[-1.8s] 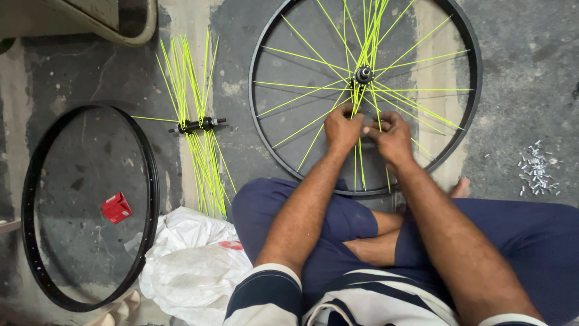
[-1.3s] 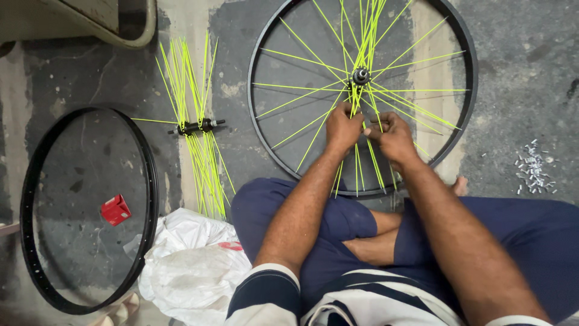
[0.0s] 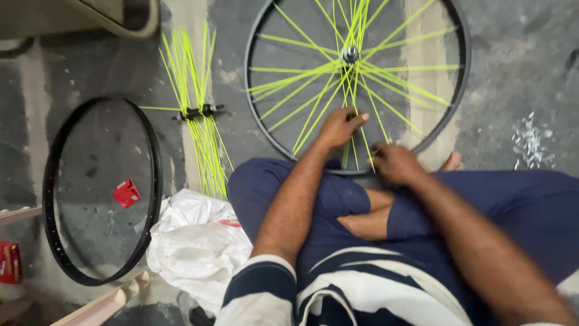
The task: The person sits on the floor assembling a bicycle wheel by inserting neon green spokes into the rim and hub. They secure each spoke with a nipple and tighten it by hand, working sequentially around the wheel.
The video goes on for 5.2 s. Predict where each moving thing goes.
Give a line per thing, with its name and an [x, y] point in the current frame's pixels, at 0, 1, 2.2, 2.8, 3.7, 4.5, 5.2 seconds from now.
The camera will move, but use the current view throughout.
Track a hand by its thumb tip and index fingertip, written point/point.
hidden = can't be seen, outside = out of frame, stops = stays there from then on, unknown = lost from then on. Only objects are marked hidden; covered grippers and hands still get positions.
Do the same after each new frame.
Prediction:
bicycle wheel with neon green spokes: [355, 62] [359, 48] [356, 45] [359, 39] [357, 38] [355, 46] [335, 48]
handful of silver spoke nipples: [531, 143] [531, 143] [531, 143] hidden hidden hidden [433, 120]
left hand: [366, 116]/[361, 119] [377, 107]/[365, 98] [380, 137]/[370, 129] [384, 135]/[376, 127] [384, 131]/[371, 124] [376, 130]/[366, 119] [375, 128]/[361, 120]
right hand: [371, 157]/[374, 146] [441, 99]/[459, 96] [569, 101]/outside [509, 118]/[547, 83] [531, 136]/[539, 121] outside [444, 98]/[436, 108]

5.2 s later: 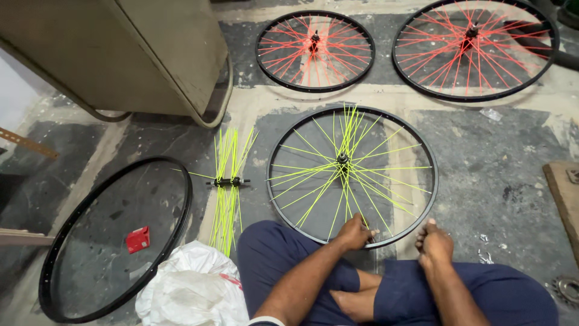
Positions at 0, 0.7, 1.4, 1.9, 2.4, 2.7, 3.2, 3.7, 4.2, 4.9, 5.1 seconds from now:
bicycle wheel with neon green spokes: [348, 168] [331, 169] [352, 165] [350, 164] [350, 164] [350, 165] [349, 167] [348, 169] [342, 176] [343, 172] [345, 172]
left hand: [375, 233]/[363, 225] [375, 226]/[364, 219] [397, 225]/[387, 218] [397, 223]/[387, 216] [397, 223]/[388, 216] [398, 224]/[387, 217] [397, 225]/[387, 219] [395, 229]/[385, 222] [394, 236]/[399, 229] stops
right hand: [429, 219]/[423, 226] [414, 199]/[414, 204] [409, 243]/[410, 243] [409, 242]/[409, 238] [407, 234]/[412, 233] [408, 234]/[414, 233] [406, 237]/[412, 235] [403, 243]/[405, 241] [398, 249]/[398, 245] [401, 248]/[400, 242] [403, 250]/[401, 243]

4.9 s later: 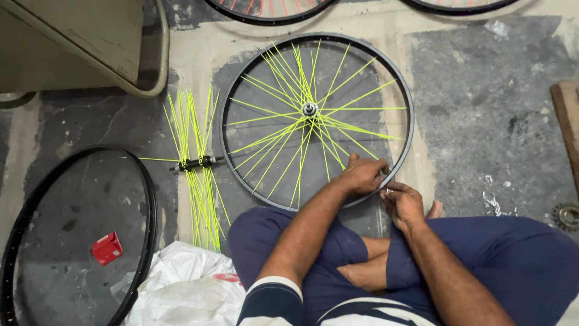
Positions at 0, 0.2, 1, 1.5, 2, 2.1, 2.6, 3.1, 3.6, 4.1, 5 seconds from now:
bicycle wheel with neon green spokes: [314, 117] [316, 116] [321, 115] [324, 112] [326, 112] [325, 112] [324, 112] [324, 112] [325, 112] [329, 112] [336, 104]
handful of silver spoke nipples: hidden hidden hidden hidden hidden hidden hidden hidden [395, 196] [396, 193] [404, 182]
left hand: [379, 180]/[385, 171] [380, 180]/[386, 172] [382, 183]/[380, 181] [386, 179]/[381, 179] [387, 179]/[383, 179] [387, 179]/[384, 178] [386, 179]/[382, 177] [383, 181]/[384, 177] [384, 180]/[382, 178] [384, 168]/[382, 158] [366, 180]/[361, 179]
right hand: [387, 192]/[385, 185] [389, 193]/[387, 185] [392, 188]/[390, 185] [395, 183]/[393, 181] [397, 181]/[394, 181] [398, 181]/[394, 181] [396, 180]/[393, 180] [395, 180]/[393, 182] [395, 181]/[392, 182] [395, 180]/[392, 181] [405, 172]/[401, 173]

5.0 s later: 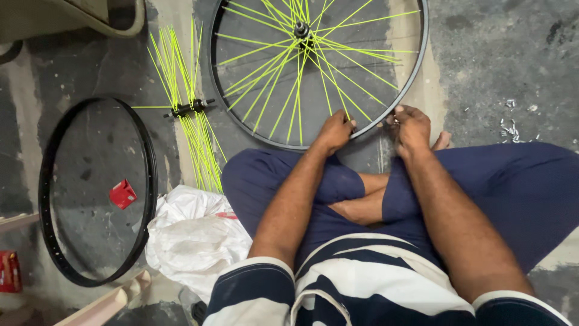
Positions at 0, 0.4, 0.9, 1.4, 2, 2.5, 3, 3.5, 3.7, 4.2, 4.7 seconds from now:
bicycle wheel with neon green spokes: [312, 40] [301, 43] [299, 47] [299, 46] [300, 44] [298, 53] [298, 51] [297, 51] [296, 51] [301, 46] [297, 44]
handful of silver spoke nipples: [395, 120] [391, 125] [386, 130] [387, 128] [385, 129] [380, 142] [379, 140] stops
left hand: [354, 124]/[349, 123] [369, 108]/[361, 105] [368, 110]/[360, 106] [368, 109]/[360, 107] [370, 116]/[359, 107] [364, 123]/[354, 112] [364, 124]/[351, 113] [363, 122]/[350, 110] [363, 122]/[350, 109] [366, 119]/[353, 107] [308, 99]/[301, 91]
right hand: [396, 108]/[392, 110] [383, 131]/[382, 131] [375, 127]/[376, 124] [373, 127]/[376, 122] [371, 128]/[373, 125] [371, 136]/[367, 127] [371, 135]/[367, 126] [370, 134]/[367, 126] [370, 133]/[367, 125] [380, 126]/[375, 123] [379, 125]/[376, 122]

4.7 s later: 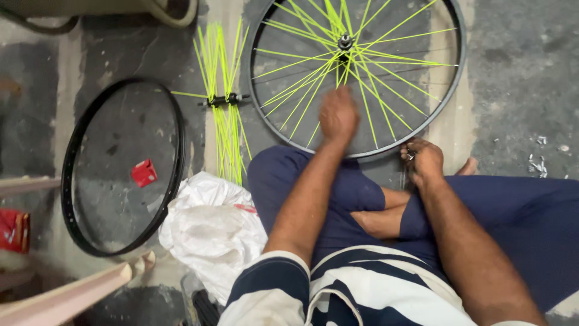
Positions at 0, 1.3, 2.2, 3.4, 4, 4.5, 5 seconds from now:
bicycle wheel with neon green spokes: [352, 51] [344, 56] [352, 55] [351, 56] [352, 57] [352, 57] [352, 63]
handful of silver spoke nipples: [410, 157] hidden hidden hidden [437, 143] [434, 145] [431, 147]
left hand: [352, 104]/[347, 95] [384, 135]/[373, 137] [414, 124]/[402, 118] [415, 124]/[403, 119] [415, 123]/[404, 118] [418, 133]/[420, 127] [415, 142]/[420, 128]
right hand: [411, 145]/[409, 141] [432, 122]/[429, 113] [434, 134]/[434, 139] [420, 139]/[421, 134] [422, 138]/[425, 135] [420, 142]/[421, 141] [417, 149]/[420, 147]

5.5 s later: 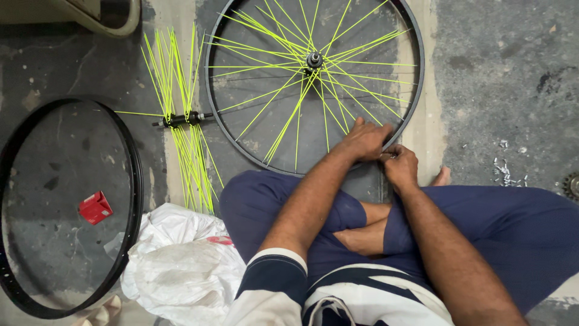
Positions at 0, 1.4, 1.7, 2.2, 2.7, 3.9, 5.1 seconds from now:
bicycle wheel with neon green spokes: [314, 68] [316, 65] [316, 64] [319, 63] [317, 63] [317, 56] [315, 58]
left hand: [384, 151]/[386, 135] [384, 149]/[388, 135] [387, 143]/[388, 133] [384, 142]/[388, 133] [341, 139]/[334, 132] [376, 134]/[369, 127] [375, 138]/[364, 126]
right hand: [382, 156]/[385, 154] [393, 144]/[391, 148] [389, 145]/[388, 148] [391, 145]/[390, 147] [388, 143]/[386, 143] [379, 148]/[390, 144] [374, 152]/[379, 150]

